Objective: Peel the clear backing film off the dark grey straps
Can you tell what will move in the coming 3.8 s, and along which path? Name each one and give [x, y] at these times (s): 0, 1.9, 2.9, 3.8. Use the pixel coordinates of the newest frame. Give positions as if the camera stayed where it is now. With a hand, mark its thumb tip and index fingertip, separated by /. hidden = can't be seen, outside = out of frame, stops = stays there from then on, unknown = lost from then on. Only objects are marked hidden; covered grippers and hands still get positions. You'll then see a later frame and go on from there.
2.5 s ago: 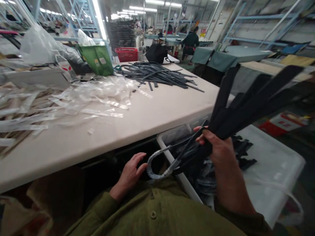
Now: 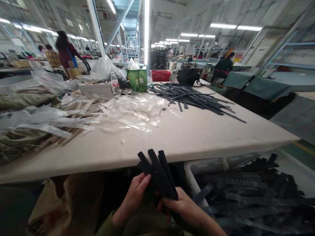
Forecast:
bundle of dark grey straps: [163, 180] [177, 150] [192, 183] [183, 175]
dark grey strap: hidden hidden [171, 176] [168, 168]
clear film strip: hidden [165, 158] [144, 146] [153, 152]
left hand: [152, 175]/[157, 177] [163, 176]/[159, 164] [155, 153]/[155, 157] [174, 172]/[175, 175]
right hand: [162, 199]/[156, 197] [165, 157]/[165, 155] [186, 195]/[185, 211] [180, 189]/[180, 195]

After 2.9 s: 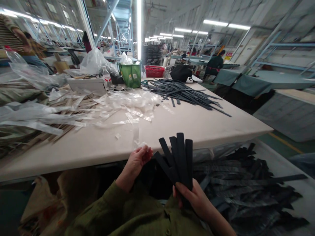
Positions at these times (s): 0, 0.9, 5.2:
bundle of dark grey straps: [181, 169] [173, 163] [252, 187]
dark grey strap: [163, 165] [160, 158] [156, 176]
clear film strip: [137, 139] [147, 145] hidden
left hand: [148, 145]/[148, 149] [166, 161]/[167, 164] [161, 153]/[163, 153]
right hand: [176, 179]/[175, 193] [171, 175]/[170, 180] [217, 192]/[208, 198]

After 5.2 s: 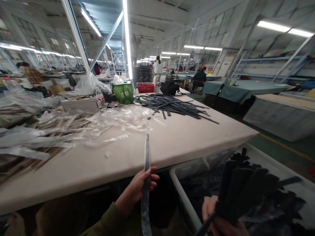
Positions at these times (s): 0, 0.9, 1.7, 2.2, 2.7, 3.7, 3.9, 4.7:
bundle of dark grey straps: [239, 197] [155, 179] [178, 153] [200, 150] [213, 159] hidden outside [202, 183]
dark grey strap: [146, 197] [157, 167] [147, 209] [158, 209] [162, 220] outside [233, 208] hidden
left hand: [152, 169]/[155, 169] [156, 152]/[160, 150] [167, 179]/[168, 186] [164, 186]/[169, 201] [171, 210]/[164, 228] [232, 190]/[225, 196] [249, 168]/[236, 150] [156, 196]/[153, 184]
right hand: [207, 207]/[201, 216] [161, 190]/[163, 193] [168, 168]/[163, 162] [182, 161]/[178, 161] [194, 168]/[193, 171] outside outside [197, 186]/[198, 187]

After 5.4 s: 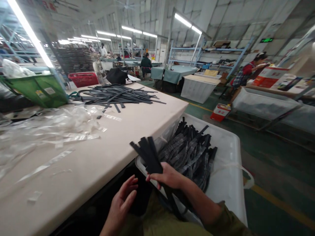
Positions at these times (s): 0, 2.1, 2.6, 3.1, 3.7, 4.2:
bundle of dark grey straps: [153, 163] hidden hidden [162, 144] [114, 180] [86, 212]
clear film strip: hidden [46, 162] [36, 166] [43, 178] outside outside
left hand: [134, 190]/[134, 177] [141, 189]/[144, 188] [83, 148]/[79, 146] [109, 151]/[112, 150] [123, 206]/[127, 203] outside/[125, 234]

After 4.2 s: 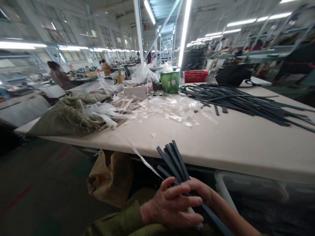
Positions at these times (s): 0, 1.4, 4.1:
bundle of dark grey straps: [177, 169] [178, 180] hidden
dark grey strap: hidden [159, 169] [141, 180]
clear film strip: [145, 162] [140, 155] [103, 151]
left hand: [197, 219]/[202, 217] [151, 160]/[152, 163] [160, 196]/[169, 194]
right hand: [179, 189]/[172, 191] [179, 195]/[190, 204] unknown

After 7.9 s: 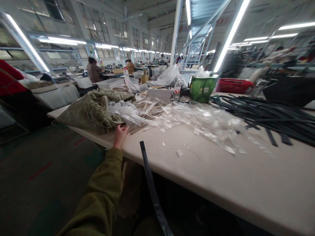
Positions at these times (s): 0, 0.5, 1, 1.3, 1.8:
left hand: [127, 127]/[124, 126] [128, 201]/[134, 207] [134, 198]/[133, 191] outside/[207, 228] outside

